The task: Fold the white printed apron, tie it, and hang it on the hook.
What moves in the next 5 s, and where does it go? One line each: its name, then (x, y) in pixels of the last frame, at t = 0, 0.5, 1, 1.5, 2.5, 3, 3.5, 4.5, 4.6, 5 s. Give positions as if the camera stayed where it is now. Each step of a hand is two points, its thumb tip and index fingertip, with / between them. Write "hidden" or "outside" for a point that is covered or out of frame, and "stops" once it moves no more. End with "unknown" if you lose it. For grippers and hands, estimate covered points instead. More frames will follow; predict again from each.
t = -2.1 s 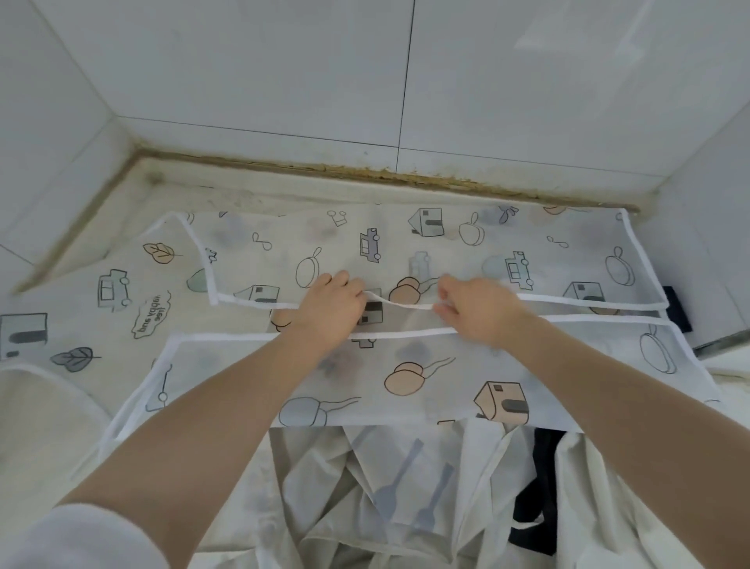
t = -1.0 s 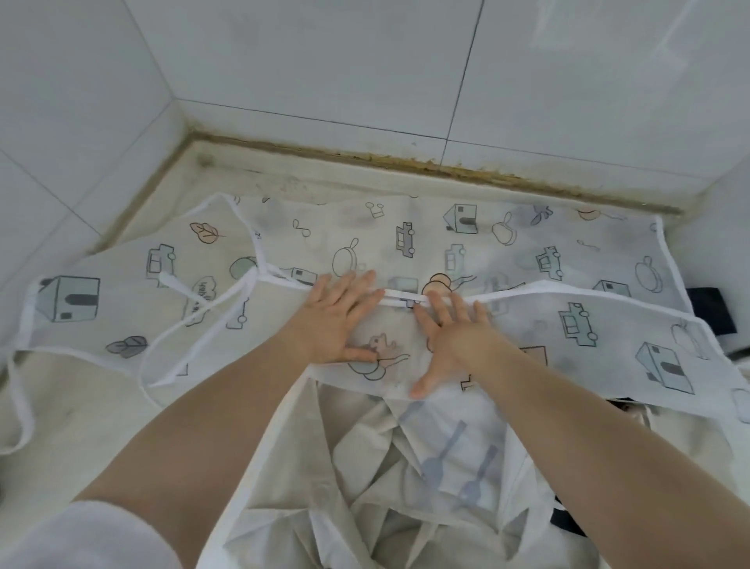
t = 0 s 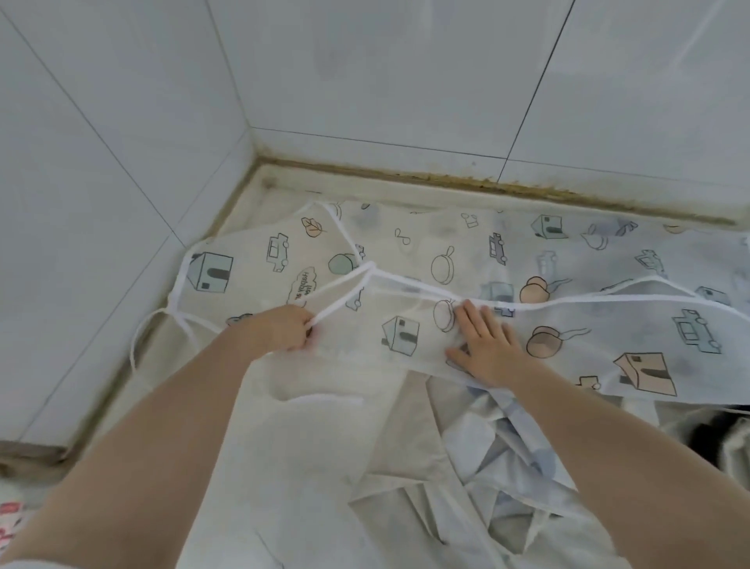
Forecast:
white printed apron: (457, 293) (460, 295) (475, 297) (484, 305) (453, 283) (443, 284) (455, 284) (502, 287) (501, 287) (496, 285)
left hand: (301, 348)/(310, 346) (348, 309)/(349, 290) (544, 371)/(510, 316) (522, 378)/(515, 333) (386, 328)/(407, 326) (346, 281)/(344, 280) (474, 327)/(460, 323) (572, 331)/(524, 322) (566, 335)/(518, 323) (615, 327)/(602, 317)
right hand: (444, 346)/(458, 302) (430, 374)/(459, 307) (548, 369)/(559, 314) (627, 392)/(595, 336) (492, 314)/(479, 316) (478, 321)/(483, 325) (518, 314)/(516, 312) (696, 337)/(697, 348) (687, 334)/(699, 343) (673, 333)/(673, 339)

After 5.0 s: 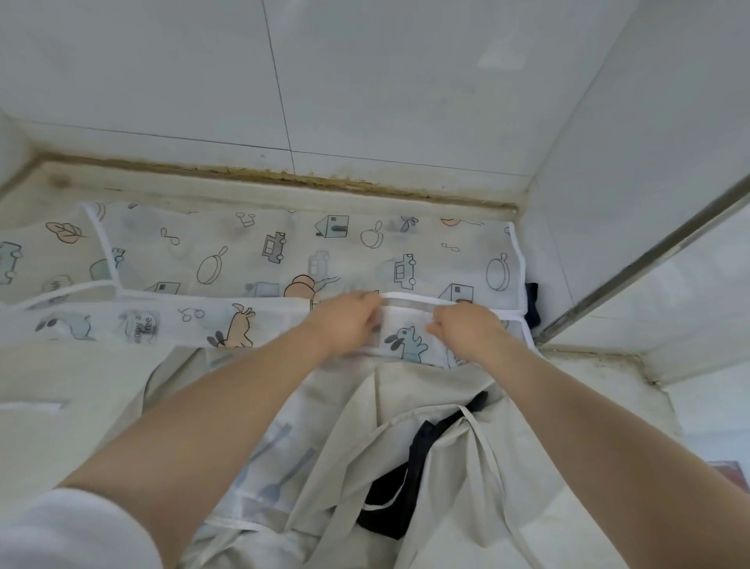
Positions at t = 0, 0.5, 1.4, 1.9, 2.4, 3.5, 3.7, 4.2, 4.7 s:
white printed apron: (252, 282) (246, 282) (223, 282) (232, 288) (227, 289) (226, 285) (225, 287) (231, 285) (215, 279)
left hand: (372, 315)/(370, 306) (414, 329)/(385, 314) (380, 316)/(363, 315) (371, 326)/(355, 317) (330, 332)/(337, 325) (180, 324)/(179, 296) (178, 326)/(177, 294) (181, 324)/(202, 250) (182, 321)/(153, 243)
right hand: (428, 318)/(439, 322) (514, 317)/(522, 323) (491, 302)/(491, 302) (516, 311)/(523, 301) (349, 348)/(355, 314) (303, 333)/(295, 296) (260, 288)/(268, 287) (246, 228)/(256, 200) (249, 223)/(237, 196)

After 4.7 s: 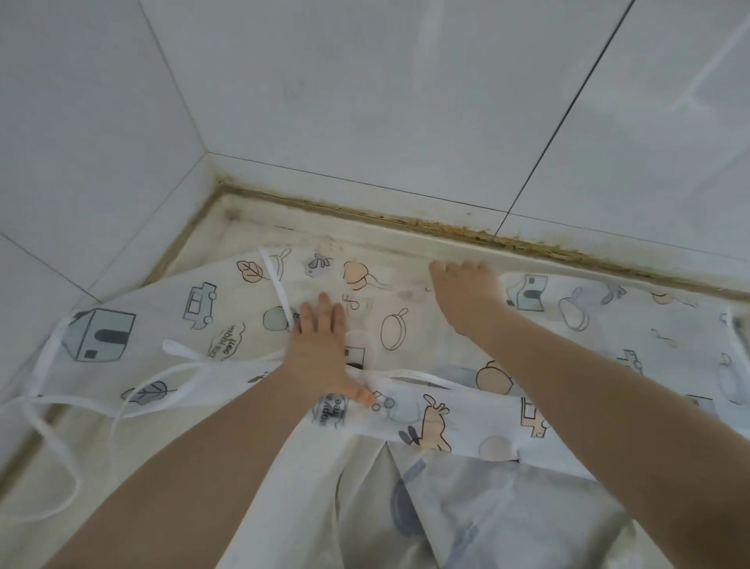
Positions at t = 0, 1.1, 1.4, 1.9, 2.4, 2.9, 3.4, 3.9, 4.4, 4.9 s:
white printed apron: (410, 352) (419, 349) (420, 352) (428, 352) (432, 353) (427, 357) (410, 385) (417, 385) (400, 386) (416, 377)
left hand: (373, 398)/(337, 298) (275, 234)/(286, 241) (301, 245)/(261, 212) (431, 391)/(406, 315) (427, 389)/(406, 313) (423, 392)/(391, 356) (421, 360)/(432, 355) (335, 345)/(326, 306) (477, 427)/(470, 347) (475, 386)/(473, 371)
right hand: (456, 294)/(438, 257) (360, 326)/(404, 279) (362, 324)/(406, 279) (472, 323)/(460, 316) (462, 269)/(464, 253) (470, 309)/(427, 281) (433, 384)/(434, 358) (461, 413)/(467, 336) (490, 398)/(492, 345) (554, 528)/(552, 496)

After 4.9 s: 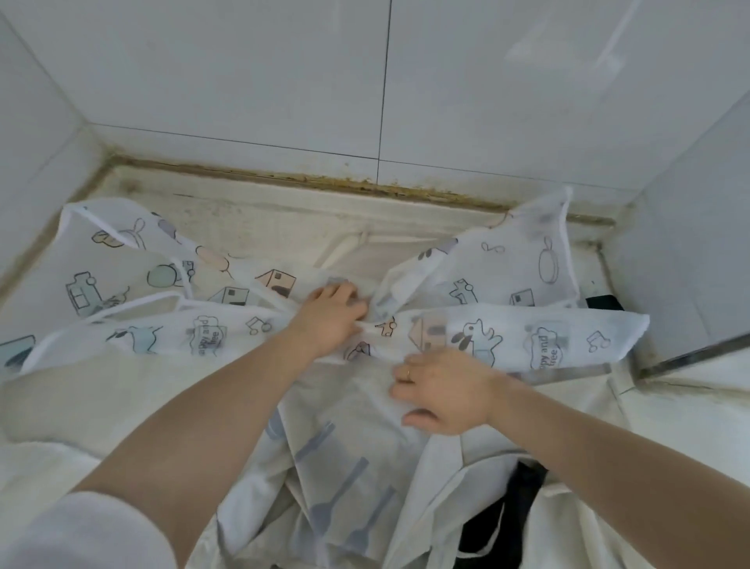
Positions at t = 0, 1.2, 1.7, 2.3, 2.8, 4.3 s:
white printed apron: (305, 317) (323, 365) (331, 378) (338, 369) (306, 349) (337, 359)
left hand: (358, 319)/(361, 308) (376, 383)/(398, 364) (449, 432)/(424, 321) (410, 401)/(406, 345) (401, 368)/(404, 293) (512, 386)/(503, 332)
right hand: (407, 421)/(411, 398) (618, 352)/(606, 340) (540, 407)/(535, 337) (578, 366)/(539, 337) (564, 339)/(580, 279) (630, 350)/(627, 369)

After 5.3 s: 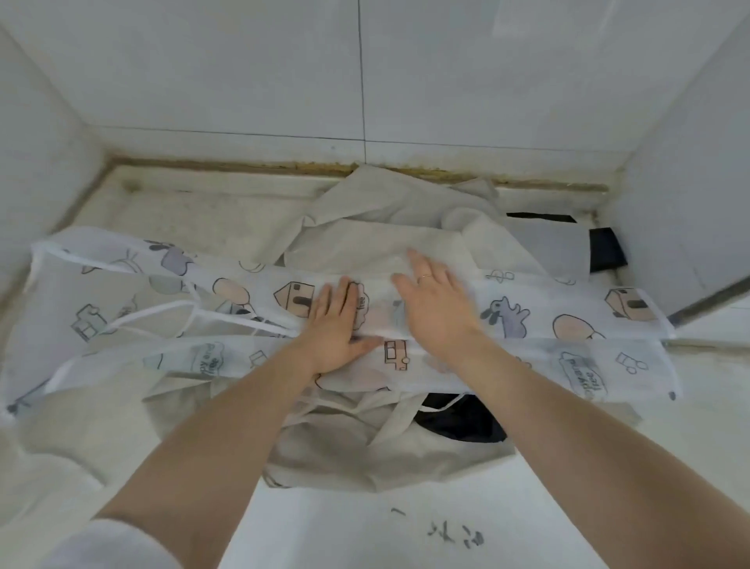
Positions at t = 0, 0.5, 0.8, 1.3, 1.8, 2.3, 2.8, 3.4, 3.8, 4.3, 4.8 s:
white printed apron: (334, 334) (343, 320) (341, 315) (322, 316) (323, 318) (334, 318) (326, 317) (314, 313) (315, 314) (327, 318) (333, 322)
left hand: (380, 336)/(353, 282) (277, 304)/(281, 268) (269, 298)/(277, 265) (155, 253)/(176, 285) (151, 233)/(141, 237) (134, 256)/(123, 249) (119, 243)/(120, 234) (99, 186)/(94, 211) (29, 210)/(72, 211) (73, 255)/(59, 267) (159, 272)/(145, 263)
right hand: (415, 299)/(397, 267) (341, 308)/(353, 275) (318, 292)/(330, 263) (255, 284)/(280, 273) (264, 296)/(250, 265) (264, 298)/(258, 272) (258, 283)/(258, 273) (239, 288)/(258, 275) (242, 287)/(262, 273) (240, 288)/(266, 270) (259, 284)/(267, 279)

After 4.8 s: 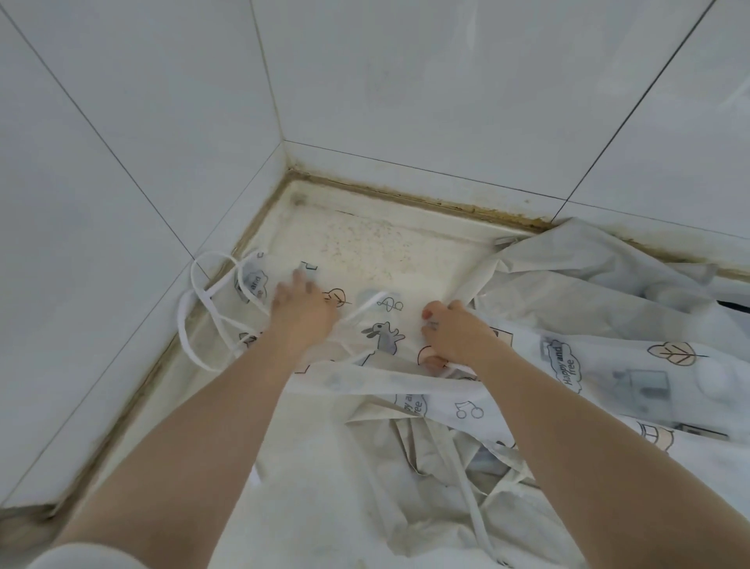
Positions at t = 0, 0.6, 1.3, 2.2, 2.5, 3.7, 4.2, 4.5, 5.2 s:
white printed apron: (510, 387) (515, 390) (506, 385) (520, 388) (532, 393) (535, 417) (527, 379) (523, 377) (540, 391)
left hand: (333, 297)/(312, 282) (374, 359)/(352, 357) (471, 374)/(471, 334) (661, 438)/(646, 389) (604, 418)/(622, 419) (612, 440)/(583, 446) (607, 366)/(583, 355) (603, 365)/(576, 354) (731, 441)/(704, 431)
right hand: (426, 327)/(426, 320) (458, 377)/(451, 365) (466, 374)/(462, 366) (664, 435)/(645, 417) outside (734, 461)/(706, 450) (699, 394)/(702, 409) (737, 428)/(748, 437) outside

